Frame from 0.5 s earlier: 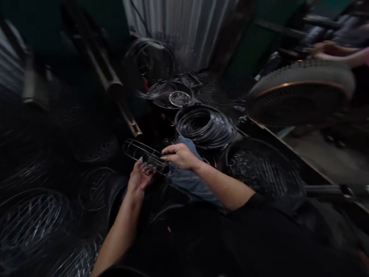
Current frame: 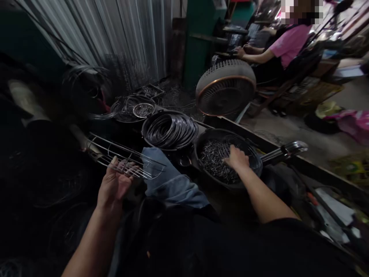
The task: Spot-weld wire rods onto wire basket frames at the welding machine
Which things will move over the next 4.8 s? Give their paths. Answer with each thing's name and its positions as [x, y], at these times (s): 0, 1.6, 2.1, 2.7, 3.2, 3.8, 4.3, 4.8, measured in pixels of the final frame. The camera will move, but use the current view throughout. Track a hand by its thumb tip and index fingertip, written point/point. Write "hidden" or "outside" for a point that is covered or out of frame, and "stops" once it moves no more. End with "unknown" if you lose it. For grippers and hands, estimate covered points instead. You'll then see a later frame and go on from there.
round wire basket frame: [126, 158] [316, 154] [247, 147] [228, 153] [184, 147] [160, 169] [107, 181] [93, 181]
left hand: [116, 159]/[126, 161] [228, 158]/[220, 147] [226, 150]/[215, 142] [204, 160]/[205, 150] [164, 139]/[154, 128] [139, 183]/[132, 172] [81, 186]/[78, 173] [65, 179]/[61, 168]
right hand: [222, 158]/[228, 148] [333, 161]/[337, 159] [284, 135]/[272, 139] [252, 147]/[253, 148] [211, 142]/[209, 140] [179, 158]/[177, 147] [131, 157]/[133, 159] [120, 167]/[123, 170]

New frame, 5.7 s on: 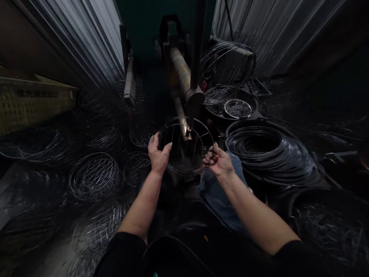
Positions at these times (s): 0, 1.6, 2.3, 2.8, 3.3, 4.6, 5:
round wire basket frame: [186, 146] [190, 136] [192, 135] [185, 140] [188, 138] [184, 131] [178, 127]
left hand: [171, 143]/[161, 133] [190, 155]/[186, 153] [193, 150]/[188, 151] [190, 152]/[183, 153] [193, 151]/[185, 153] [186, 156]/[180, 155] [181, 146]/[175, 146]
right hand: [213, 142]/[212, 150] [335, 228]/[342, 232] [306, 247]/[307, 248] unknown

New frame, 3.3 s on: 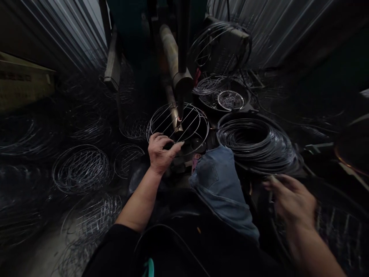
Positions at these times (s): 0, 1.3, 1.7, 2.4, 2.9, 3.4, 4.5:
round wire basket frame: [178, 129] [175, 126] [169, 120] [167, 120] [168, 118] [168, 116] [167, 114]
left hand: [182, 143]/[174, 145] [175, 148]/[168, 147] [169, 138]/[163, 138] [168, 135]/[161, 134] [171, 137]/[164, 133] [171, 136]/[165, 133] [170, 130]/[163, 131]

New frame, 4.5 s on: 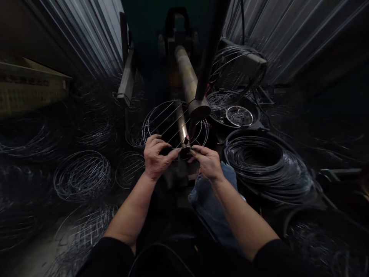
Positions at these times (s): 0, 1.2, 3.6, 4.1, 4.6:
right hand: [190, 151]/[189, 148] [191, 150]/[188, 147] [279, 215]/[282, 212] [307, 211]/[312, 208] [322, 235]/[328, 243]

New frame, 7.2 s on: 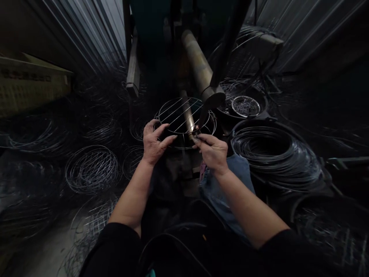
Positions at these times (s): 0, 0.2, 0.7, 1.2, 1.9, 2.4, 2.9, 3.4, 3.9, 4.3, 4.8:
round wire basket frame: [184, 123] [186, 121] [183, 120] [183, 115] [183, 117] [183, 120] [185, 121] [178, 124] [181, 125] [181, 122] [181, 120]
left hand: [175, 136]/[168, 125] [177, 136]/[173, 127] [182, 139]/[178, 136] [186, 137]/[181, 135] [186, 135]/[181, 133] [187, 134]/[181, 133] [171, 130]/[166, 121] [173, 138]/[164, 137] [182, 144]/[172, 144] [184, 144]/[174, 143] [183, 140]/[172, 139]
right hand: [195, 137]/[194, 136] [190, 141]/[189, 142] [196, 139]/[195, 138] [200, 136]/[198, 135] [199, 133]/[199, 133] [199, 133]/[199, 134] [208, 155]/[206, 153] [210, 157]/[207, 156] [204, 143]/[200, 145] [200, 142]/[197, 143] [201, 140]/[200, 139]

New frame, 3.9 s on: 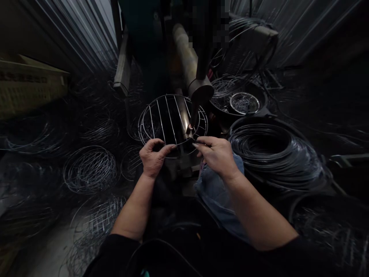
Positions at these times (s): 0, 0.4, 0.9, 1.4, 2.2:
round wire basket frame: [173, 125] [173, 123] [174, 120] [175, 119] [176, 118]
left hand: [174, 145]/[164, 145] [176, 145]/[165, 144] [174, 141]/[164, 140] [176, 140]/[164, 139] [176, 135]/[166, 135]
right hand: [195, 144]/[192, 146] [193, 143]/[190, 144] [194, 140]/[193, 139] [193, 140]/[194, 139] [194, 136]/[194, 135]

